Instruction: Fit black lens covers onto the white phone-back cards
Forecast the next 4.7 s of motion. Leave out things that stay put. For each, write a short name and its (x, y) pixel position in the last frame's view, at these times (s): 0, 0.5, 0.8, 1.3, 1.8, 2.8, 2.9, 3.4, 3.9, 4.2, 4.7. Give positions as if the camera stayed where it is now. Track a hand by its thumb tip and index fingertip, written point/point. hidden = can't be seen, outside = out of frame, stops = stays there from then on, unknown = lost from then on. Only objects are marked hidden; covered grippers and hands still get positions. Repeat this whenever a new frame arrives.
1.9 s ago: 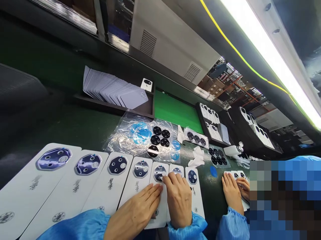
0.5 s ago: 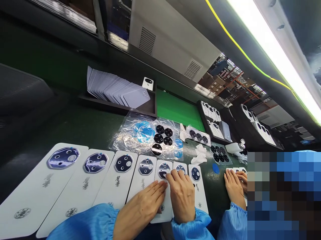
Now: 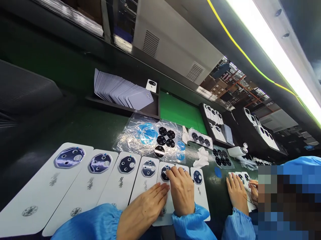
small white wipe: (169, 169) (167, 170) (167, 171) (159, 170) (151, 168) (150, 168) (151, 168) (149, 164) stops
left hand: (160, 198)/(169, 192) (162, 198)/(169, 192) (162, 197)/(169, 192) (159, 200)/(166, 192) (136, 195)/(150, 189) (134, 195)/(150, 188) (134, 195)/(150, 188) (137, 194)/(151, 188) (141, 194)/(151, 188) stops
right hand: (173, 172)/(167, 177) (174, 172)/(166, 178) (174, 172)/(166, 179) (167, 171)/(161, 178) (156, 169)/(150, 177) (157, 169)/(150, 177) (158, 168)/(150, 177) (154, 164)/(148, 171) stops

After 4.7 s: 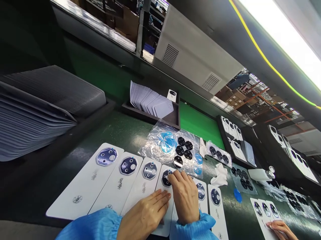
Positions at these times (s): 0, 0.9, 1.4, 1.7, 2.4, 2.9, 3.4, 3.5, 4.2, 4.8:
small white wipe: (170, 174) (152, 173) (151, 173) (151, 172) (152, 171) (150, 168) (147, 167) (148, 166) (149, 166) (129, 165)
left hand: (163, 204)/(171, 200) (145, 201)/(154, 195) (143, 200)/(154, 194) (142, 200)/(153, 194) (142, 200)/(152, 194) (142, 200)/(153, 193) (143, 200)/(153, 191) (143, 200)/(153, 192) (146, 200)/(153, 192) (118, 199)/(130, 188)
right hand: (175, 176)/(168, 182) (157, 172)/(152, 178) (156, 172)/(151, 180) (156, 172)/(151, 180) (156, 171)/(151, 179) (154, 167)/(151, 174) (151, 165)/(149, 173) (151, 165)/(149, 172) (153, 166)/(150, 172) (133, 164)/(130, 172)

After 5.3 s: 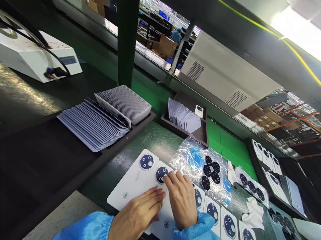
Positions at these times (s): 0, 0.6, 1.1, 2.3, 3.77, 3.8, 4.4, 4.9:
small white wipe: (165, 177) (162, 171) (162, 170) (150, 162) (146, 163) (146, 163) (148, 163) (147, 156)
left hand: (162, 210)/(165, 202) (162, 210)/(165, 200) (162, 210)/(166, 200) (151, 201)/(155, 191) (150, 201)/(154, 188) (150, 201)/(154, 188) (147, 206)/(155, 188) (148, 208)/(154, 189)
right hand: (170, 177)/(164, 184) (166, 171)/(163, 177) (167, 171)/(162, 177) (155, 165)/(150, 168) (150, 163)/(146, 168) (150, 162)/(146, 168) (152, 164)/(148, 168) (149, 159)/(146, 161)

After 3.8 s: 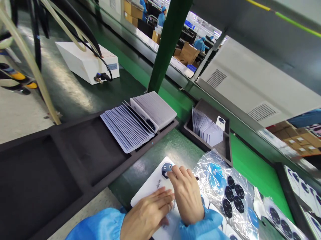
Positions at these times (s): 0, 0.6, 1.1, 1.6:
small white wipe: (168, 173) (169, 174) (169, 166) (169, 166)
left hand: (170, 217)/(175, 203) (166, 221)/(175, 203) (167, 224)/(174, 205) (167, 221)/(175, 204)
right hand: (172, 174)/(168, 179) (173, 176)/(169, 179) (171, 169)/(167, 171) (172, 168)/(168, 172)

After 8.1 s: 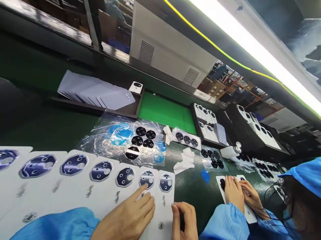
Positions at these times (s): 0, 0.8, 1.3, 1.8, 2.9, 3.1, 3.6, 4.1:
left hand: (151, 209)/(154, 204) (158, 198)/(163, 198) (160, 203)/(162, 200) (160, 207)/(161, 202) (156, 192)/(160, 191) (156, 196)/(159, 192) (156, 201)/(158, 194) (156, 199)/(158, 197)
right hand: (176, 202)/(172, 204) (174, 186)/(170, 187) (172, 189)/(165, 186) (173, 188)/(166, 183) (174, 185)/(168, 180) (169, 182)/(163, 180) (171, 182)/(164, 181) (208, 176)/(206, 179)

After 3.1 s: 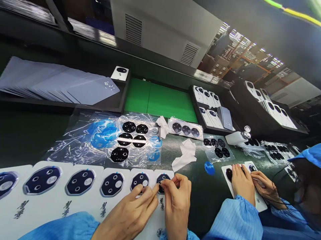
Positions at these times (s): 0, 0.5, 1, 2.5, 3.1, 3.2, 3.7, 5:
left hand: (151, 202)/(156, 194) (152, 206)/(156, 196) (150, 209)/(154, 202) (123, 211)/(135, 204) (123, 208)/(136, 202) (123, 209)/(136, 201) (115, 203)/(129, 197) (120, 202)/(134, 193)
right hand: (167, 183)/(160, 181) (169, 183)/(161, 182) (213, 172)/(211, 175) (149, 186)/(140, 186) (146, 187)/(138, 184) (147, 186)/(138, 182) (161, 184)/(157, 193) (144, 180)/(138, 180)

